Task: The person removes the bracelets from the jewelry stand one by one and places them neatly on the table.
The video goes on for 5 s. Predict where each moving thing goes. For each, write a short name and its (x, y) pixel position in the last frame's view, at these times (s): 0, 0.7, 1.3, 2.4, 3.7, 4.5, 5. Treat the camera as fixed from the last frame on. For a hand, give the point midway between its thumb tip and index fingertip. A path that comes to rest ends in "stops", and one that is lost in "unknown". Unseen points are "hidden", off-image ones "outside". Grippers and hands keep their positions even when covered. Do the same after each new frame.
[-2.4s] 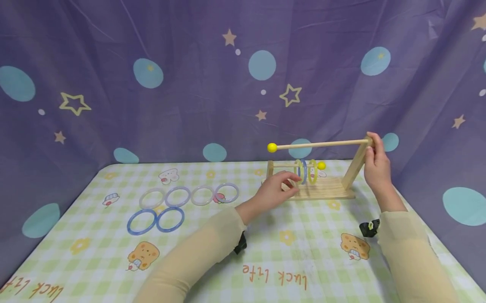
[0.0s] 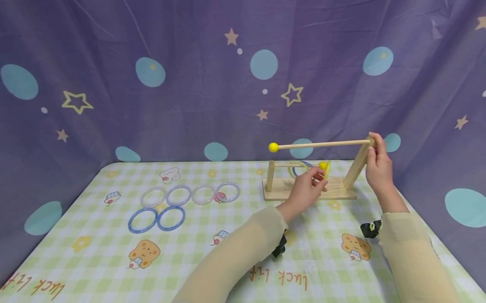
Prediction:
bright yellow bracelet: (326, 171) (327, 193) (286, 206) (216, 197) (202, 216) (202, 224) (201, 221)
left hand: (322, 179) (316, 199) (273, 205) (206, 188) (197, 205) (201, 213) (201, 212)

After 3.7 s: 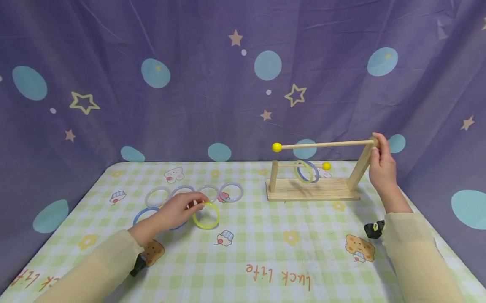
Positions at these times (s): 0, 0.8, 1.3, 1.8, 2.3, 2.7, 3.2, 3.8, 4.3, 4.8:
left hand: (201, 205) (205, 213) (205, 211) (202, 207) (201, 206) (202, 202) (233, 197) (278, 190) (307, 184) (317, 184)

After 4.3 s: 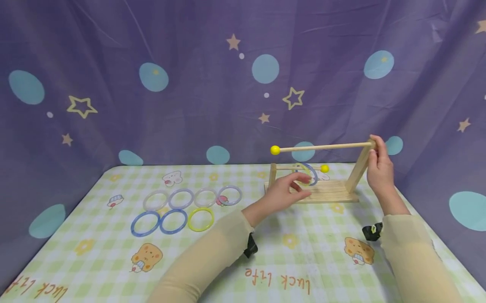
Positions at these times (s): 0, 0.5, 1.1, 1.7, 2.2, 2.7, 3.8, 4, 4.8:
blue bracelet: (307, 174) (307, 174) (308, 175) (316, 175) (320, 173) (324, 168) (327, 176) (323, 179) (296, 196)
left hand: (306, 186) (316, 186) (314, 183) (313, 181) (315, 177) (320, 173) (318, 177) (313, 180) (285, 192)

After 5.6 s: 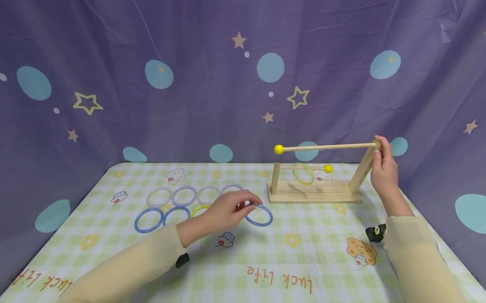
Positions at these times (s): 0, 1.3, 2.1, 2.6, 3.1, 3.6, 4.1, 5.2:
blue bracelet: (258, 215) (232, 221) (234, 223) (233, 219) (230, 215) stops
left hand: (254, 207) (231, 210) (233, 213) (229, 209) (225, 205) (228, 203) (253, 202) (299, 183)

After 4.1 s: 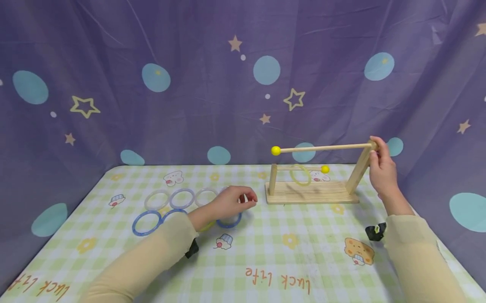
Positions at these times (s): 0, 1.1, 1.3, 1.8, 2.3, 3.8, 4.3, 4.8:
pale yellow bracelet: (301, 174) (301, 174) (301, 174) (302, 176) (309, 176) (328, 186) (301, 195) (273, 197)
left hand: (250, 203) (296, 183) (300, 181) (307, 182) (307, 180) (314, 184) (289, 190) (264, 188)

